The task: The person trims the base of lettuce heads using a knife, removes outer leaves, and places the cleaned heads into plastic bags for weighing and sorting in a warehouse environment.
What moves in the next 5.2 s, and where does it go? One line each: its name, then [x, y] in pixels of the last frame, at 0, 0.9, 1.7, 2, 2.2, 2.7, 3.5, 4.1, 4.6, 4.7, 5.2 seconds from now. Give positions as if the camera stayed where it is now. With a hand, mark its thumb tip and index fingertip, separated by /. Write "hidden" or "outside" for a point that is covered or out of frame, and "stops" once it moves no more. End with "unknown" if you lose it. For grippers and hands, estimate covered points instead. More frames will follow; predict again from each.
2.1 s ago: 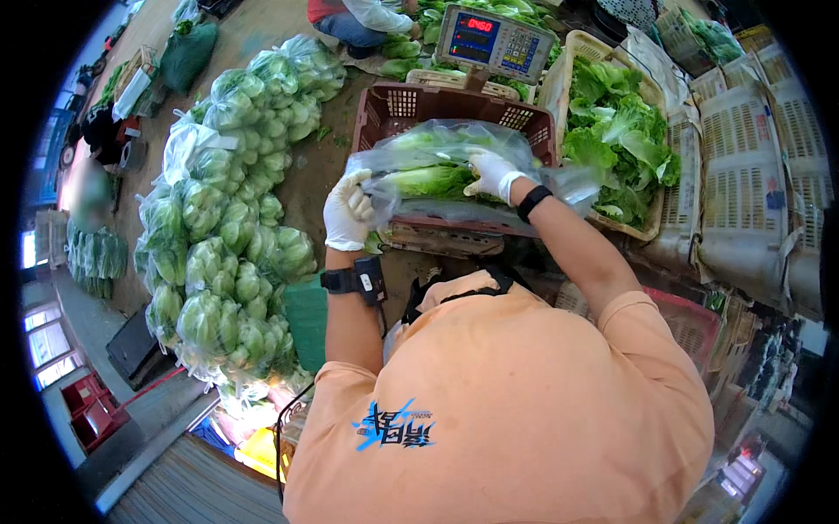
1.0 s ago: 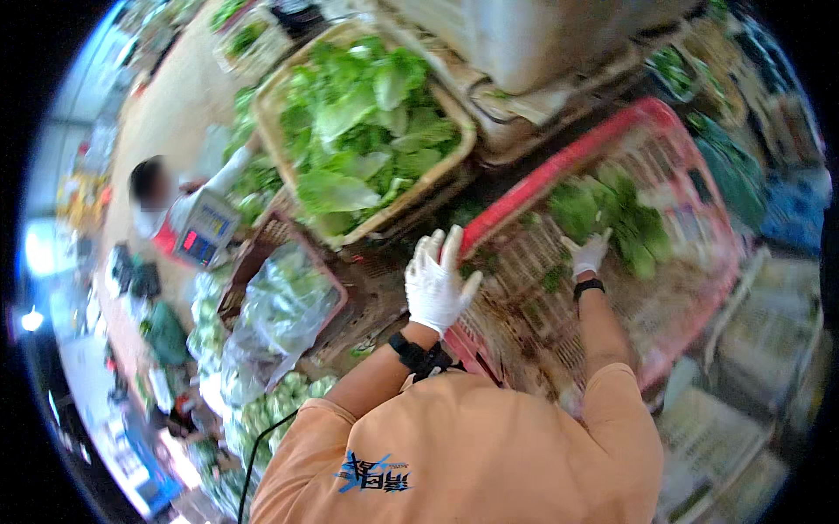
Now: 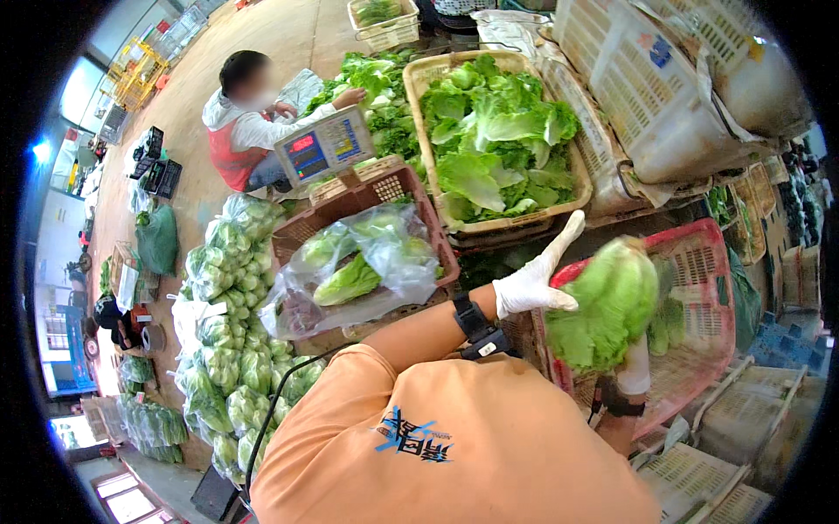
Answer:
small kitchen knife: [475, 212] [487, 154] [500, 161] [510, 161] [506, 158] [552, 159] [559, 128] [494, 99] [486, 112] [489, 114] [493, 113]
large romaine lettuce head: [603, 304] [472, 185] [497, 185] [495, 182] [493, 179] [488, 162] [516, 163] [507, 162] [499, 180] [501, 179] [490, 166]
left hand: [578, 312]/[578, 214] [469, 169]/[478, 156] [499, 177]/[497, 172] [502, 178]/[494, 165] [497, 176]/[496, 162] [483, 154]/[482, 146] [490, 142]/[467, 124] [490, 163]/[491, 157] [460, 160]/[485, 169] [458, 159]/[484, 165] [462, 166]/[479, 176]
right hand: [614, 332]/[619, 305] [513, 163]/[507, 148] [529, 170]/[528, 160] [529, 170]/[530, 163] [521, 162]/[522, 156] [556, 165]/[561, 165] [538, 149]/[532, 147] [504, 136]/[502, 135] [495, 143]/[487, 143] [494, 145]/[489, 146] [510, 142]/[506, 138]

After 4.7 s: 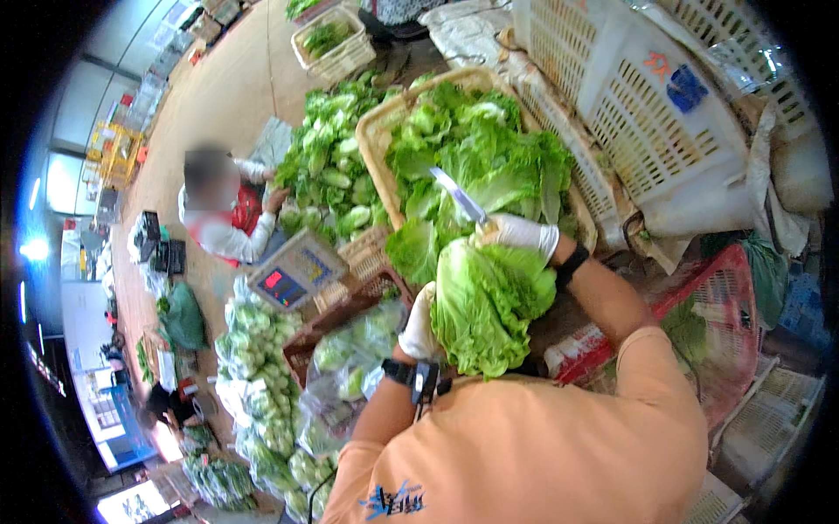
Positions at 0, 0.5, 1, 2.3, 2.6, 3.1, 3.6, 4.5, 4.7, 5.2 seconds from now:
small kitchen knife: [461, 199] [462, 214] [447, 235] [489, 241] [490, 245] [523, 214] [469, 193] [482, 186] [462, 208] [465, 219]
large romaine lettuce head: [485, 301] [463, 315] [463, 310] [440, 314] [420, 303] [423, 306] [429, 302] [434, 306] [438, 308] [383, 263]
left hand: [433, 282]/[465, 276] [436, 307]/[463, 287] [455, 307]/[452, 267] [414, 292]/[458, 283] [413, 292]/[459, 287] [408, 295]/[456, 276] [409, 284]/[455, 265] [403, 288]/[450, 266] [396, 291]/[440, 269] [381, 289]/[398, 257]
right hand: [474, 245]/[469, 240] [488, 257]/[484, 243] [463, 265]/[450, 248] [479, 270]/[476, 252] [470, 271]/[485, 255] [467, 255]/[482, 244] [472, 223]/[470, 218] [485, 211]/[478, 215] [473, 234]/[471, 238] [447, 263]/[460, 264]

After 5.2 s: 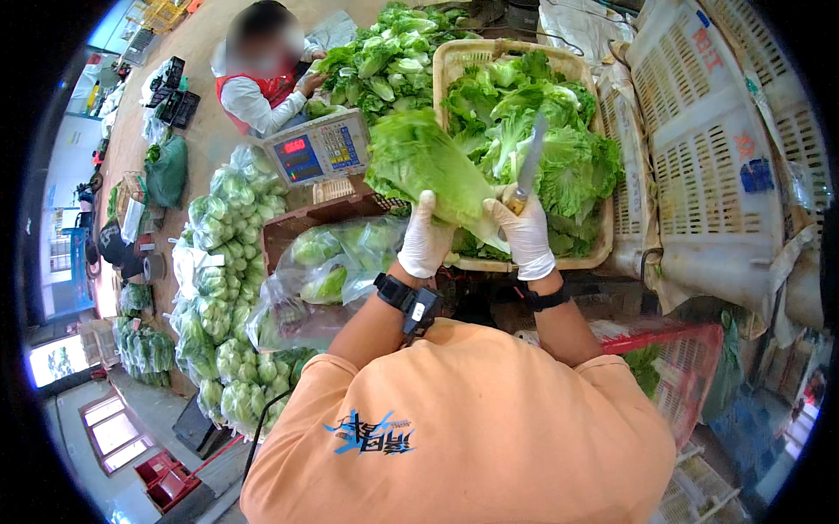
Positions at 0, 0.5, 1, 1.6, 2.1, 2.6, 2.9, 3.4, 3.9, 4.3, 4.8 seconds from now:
small kitchen knife: [528, 168] [561, 173] [526, 159] [603, 169] [518, 156] [519, 174] [520, 184] [557, 180] [594, 179] [559, 167] [511, 203]
large romaine lettuce head: [430, 170] [430, 162] [459, 161] [561, 142] [461, 163] [401, 169] [413, 167] [459, 173] [503, 198] [493, 245] [491, 226]
left hand: [418, 193]/[443, 173] [412, 178]/[445, 163] [469, 192]/[454, 172] [496, 236]/[485, 189] [463, 194]/[462, 160] [369, 181]/[418, 153] [387, 177]/[424, 158] [424, 169]/[387, 142] [430, 168]/[408, 127] [509, 249]/[515, 207] [511, 245]/[492, 200]
right hand: [492, 199]/[503, 206] [541, 176]/[532, 176] [489, 193]/[504, 176] [565, 176]/[568, 169] [501, 191]/[504, 190] [553, 168]/[538, 171] [506, 197]/[498, 189] [520, 206]/[521, 201] [569, 207]/[568, 209] [545, 199]/[543, 195] [536, 224]/[536, 213]

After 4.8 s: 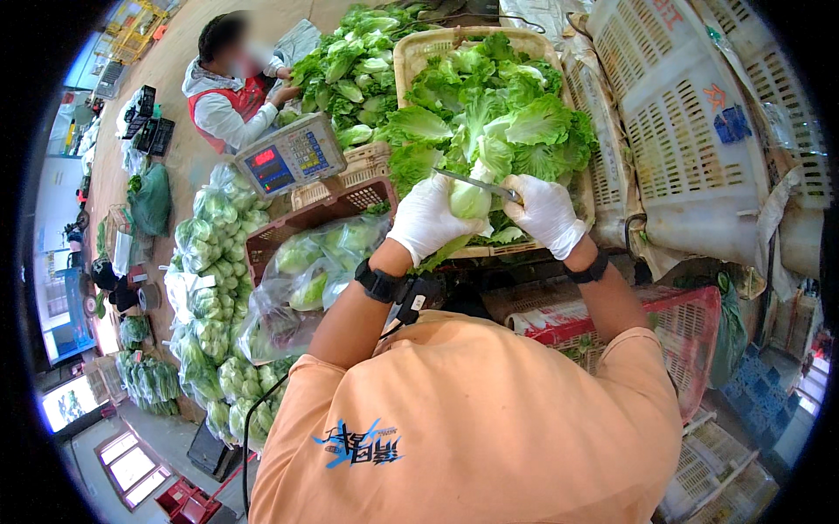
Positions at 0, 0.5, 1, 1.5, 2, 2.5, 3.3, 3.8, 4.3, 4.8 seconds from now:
small kitchen knife: [480, 185] [539, 153] [462, 183] [401, 202] [290, 257] [383, 133] [364, 231] [413, 230] [434, 242] [560, 324]
large romaine lettuce head: [461, 210] [443, 226] [432, 219] [312, 241] [283, 294] [350, 272] [283, 319] [337, 271] [320, 266] [329, 257]
clear plastic bag: [309, 282] [309, 282] [309, 282] [309, 282] [309, 282] [309, 282] [333, 287] [325, 275] [325, 278] [323, 291]
left hand: [484, 227]/[460, 184] [383, 178]/[445, 158] [374, 178]/[419, 165] [304, 271]/[332, 235] [279, 319]/[298, 283] [327, 288]/[360, 277] [282, 341]/[282, 310] [340, 289]/[339, 256] [310, 264]/[300, 244] [286, 342]/[284, 339]
right hand: [507, 202]/[506, 192] [528, 184]/[527, 188] [476, 216]/[456, 211] [378, 263]/[382, 225] [298, 302]/[308, 270] [409, 166]/[413, 169] [366, 286]/[399, 248] [405, 273]/[394, 259] [421, 280]/[420, 265] [525, 340]/[541, 322]

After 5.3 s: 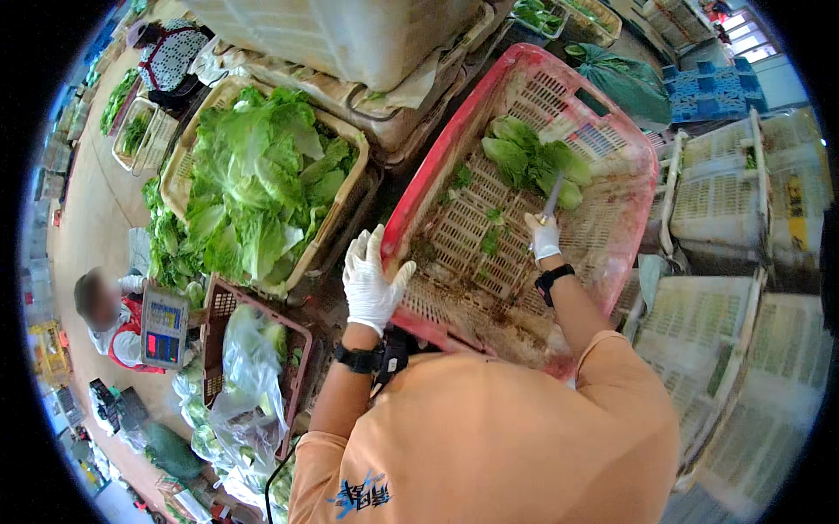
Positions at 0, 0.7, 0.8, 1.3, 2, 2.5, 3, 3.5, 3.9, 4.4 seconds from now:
small kitchen knife: [552, 199] [556, 187] [556, 185] [560, 174] [225, 255] [194, 225] [198, 245] [193, 241] [279, 167] [262, 145]
slender romaine lettuce head: [511, 155] [517, 138] [513, 137] [501, 226] [247, 382] [213, 298] [205, 271] [206, 266] [195, 260] [266, 211]
left hand: [408, 267]/[381, 232] [402, 256]/[383, 222] [398, 261]/[377, 230] [412, 257]/[373, 219] [247, 380]/[238, 313] [206, 305]/[224, 261] [209, 260]/[223, 232] [219, 262]/[225, 234] [209, 261]/[211, 235] [180, 221]/[204, 207]
right hand: [527, 214]/[539, 214] [499, 156]/[499, 152] [490, 161]/[488, 155] [541, 194]/[539, 186] [249, 287]/[258, 267] [226, 234]/[210, 219] [230, 220]/[209, 214] [222, 220]/[206, 213] [287, 170]/[291, 166] [273, 174]/[263, 184]

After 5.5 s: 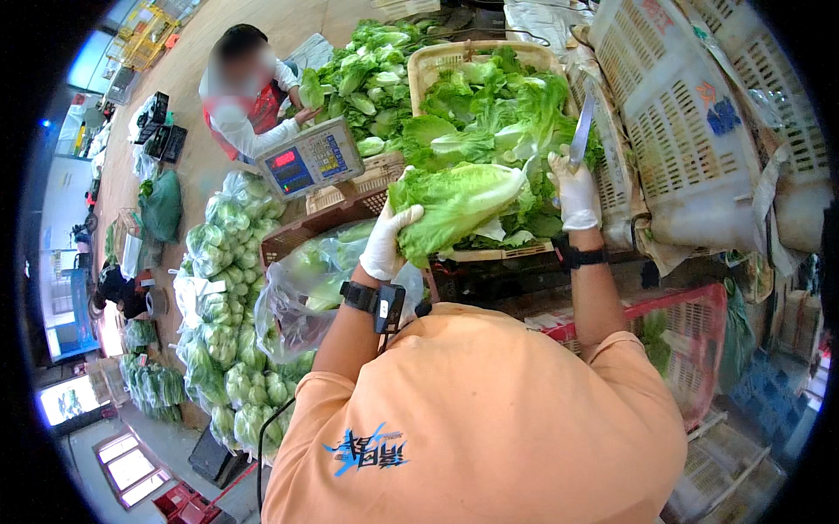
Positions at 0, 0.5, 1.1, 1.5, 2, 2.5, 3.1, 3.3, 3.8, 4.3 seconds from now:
small kitchen knife: [581, 134] [544, 193] [534, 169] [564, 169] [544, 164] [582, 167] [498, 168] [535, 163] [529, 163] [524, 175]
slender romaine lettuce head: [456, 204] [454, 200] [461, 206] [452, 201] [449, 201] [450, 191] [450, 208] [466, 179] [462, 175] [483, 170]
left hand: [422, 211]/[416, 176] [408, 193]/[431, 193] [428, 219]/[392, 147] [408, 207]/[412, 185] [412, 202]/[413, 176] [414, 204]/[410, 182] [416, 203]/[413, 163] [413, 182]/[391, 161] [458, 187]/[453, 181] [464, 191]/[463, 188]
right hand: [560, 154]/[557, 155] [510, 197]/[527, 197] [523, 196]/[519, 198] [518, 188]/[521, 191] [516, 193]/[515, 196] [525, 178]/[532, 185] [493, 206]/[493, 199] [499, 191]/[503, 190] [490, 189]/[497, 188] [503, 192]/[491, 189]

